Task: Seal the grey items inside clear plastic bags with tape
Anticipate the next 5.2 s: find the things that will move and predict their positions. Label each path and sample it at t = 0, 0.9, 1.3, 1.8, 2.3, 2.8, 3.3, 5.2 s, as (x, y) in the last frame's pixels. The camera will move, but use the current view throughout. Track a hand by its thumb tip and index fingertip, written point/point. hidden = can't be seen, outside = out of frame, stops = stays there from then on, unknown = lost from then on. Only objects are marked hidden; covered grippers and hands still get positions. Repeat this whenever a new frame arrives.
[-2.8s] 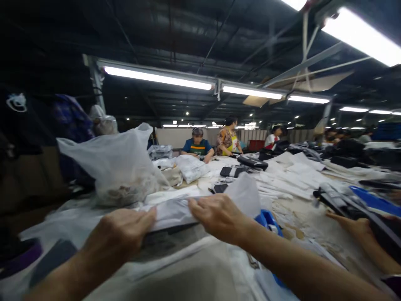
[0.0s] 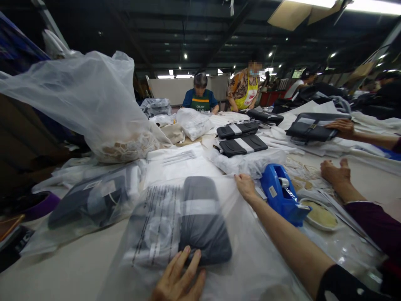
grey item in clear plastic bag: (185, 222) (183, 227) (180, 230) (183, 225) (184, 219) (187, 219) (186, 219) (182, 224)
left hand: (196, 284)/(203, 276) (190, 298)/(202, 281) outside/(187, 286) (177, 286)/(180, 297) (182, 247)/(178, 264) (185, 238)/(184, 256) (195, 269)/(198, 249) (199, 275)/(199, 249)
right hand: (232, 177)/(234, 179) (246, 286)/(242, 255) (218, 295)/(201, 278) (216, 270)/(206, 278) (206, 249)/(207, 261) (203, 244)/(210, 256) (203, 243)/(209, 254) (306, 230)/(312, 240)

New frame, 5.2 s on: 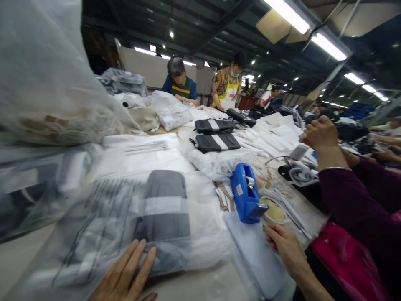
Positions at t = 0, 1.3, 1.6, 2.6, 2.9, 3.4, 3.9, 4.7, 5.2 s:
grey item in clear plastic bag: (138, 224) (129, 220) (116, 230) (111, 231) (113, 229) (112, 228) (113, 229) (114, 227) (119, 225)
left hand: (152, 282)/(156, 254) (148, 285)/(151, 252) outside outside outside outside outside outside outside
right hand: (264, 226)/(267, 234) (142, 289)/(127, 270) (147, 280)/(134, 267) (155, 271)/(132, 266) (157, 272)/(135, 266) (159, 272)/(137, 265) stops

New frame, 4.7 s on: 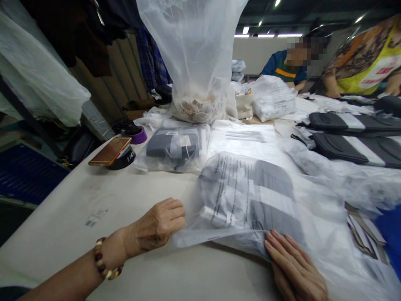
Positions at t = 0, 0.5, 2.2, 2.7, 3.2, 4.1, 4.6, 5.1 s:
grey item in clear plastic bag: (249, 201) (252, 201) hidden hidden (253, 208) (242, 201) (243, 208) (268, 223)
left hand: (180, 220)/(175, 235) (202, 214)/(202, 225) unknown
right hand: (279, 264)/(266, 244) (279, 264)/(266, 244) outside outside unknown

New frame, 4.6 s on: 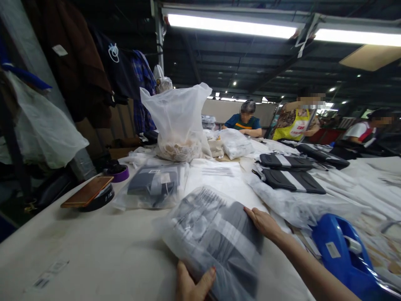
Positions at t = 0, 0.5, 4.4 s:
grey item in clear plastic bag: (214, 238) (231, 247) (226, 251)
left hand: (204, 265)/(193, 251) (215, 223)/(212, 204) unknown
right hand: (254, 217)/(243, 210) (248, 211)/(244, 206) outside

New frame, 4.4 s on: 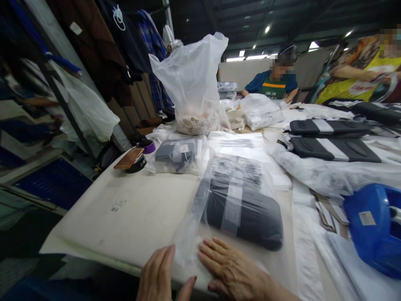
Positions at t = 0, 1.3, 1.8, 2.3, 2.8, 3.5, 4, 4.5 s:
grey item in clear plastic bag: (237, 205) (232, 206) (234, 202) (233, 201) (235, 200) (233, 195) (235, 196) (238, 197)
right hand: (207, 296)/(195, 258) (236, 271)/(218, 254) (275, 277)/(255, 259) (277, 231)/(273, 244) (276, 223)/(279, 241) outside outside outside

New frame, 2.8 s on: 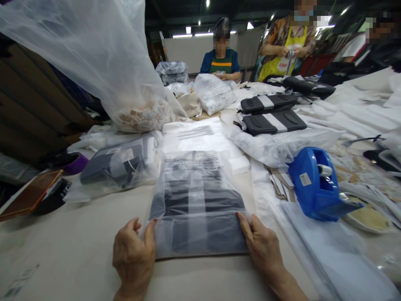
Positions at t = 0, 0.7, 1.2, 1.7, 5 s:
left hand: (153, 223)/(143, 219) (194, 217)/(200, 199) unknown
right hand: (241, 218)/(246, 232) (347, 201)/(342, 203) (370, 196)/(355, 205) (362, 231)/(365, 242) (200, 243)/(212, 254)

